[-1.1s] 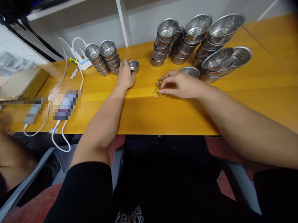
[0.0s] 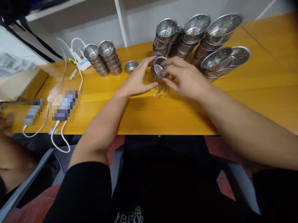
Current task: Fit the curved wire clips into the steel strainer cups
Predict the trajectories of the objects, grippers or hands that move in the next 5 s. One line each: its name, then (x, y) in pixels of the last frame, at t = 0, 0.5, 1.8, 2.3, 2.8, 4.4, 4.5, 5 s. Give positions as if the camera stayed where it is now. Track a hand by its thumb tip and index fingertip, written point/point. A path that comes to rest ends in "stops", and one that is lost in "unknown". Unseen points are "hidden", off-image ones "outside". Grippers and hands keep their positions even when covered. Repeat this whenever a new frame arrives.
perforated steel strainer cup: (159, 68) (157, 71) (146, 64) (131, 60) (130, 63) stops
perforated steel strainer cup: (217, 60) (217, 60) (217, 60) (217, 60) (217, 60) (204, 58) (206, 52) (173, 57)
left hand: (157, 86)/(157, 57) (159, 84)/(163, 61) (154, 76)/(149, 53) (139, 64)/(128, 51) (138, 67)/(127, 57) (143, 69)/(137, 53) (144, 68)/(139, 52) (157, 71)/(154, 54)
right hand: (163, 79)/(156, 80) (155, 83)/(156, 81) (161, 77)/(164, 76) (159, 88)/(163, 87) (157, 93)/(161, 91) (200, 72)/(201, 68) (200, 68)/(199, 62) (168, 74)/(168, 71)

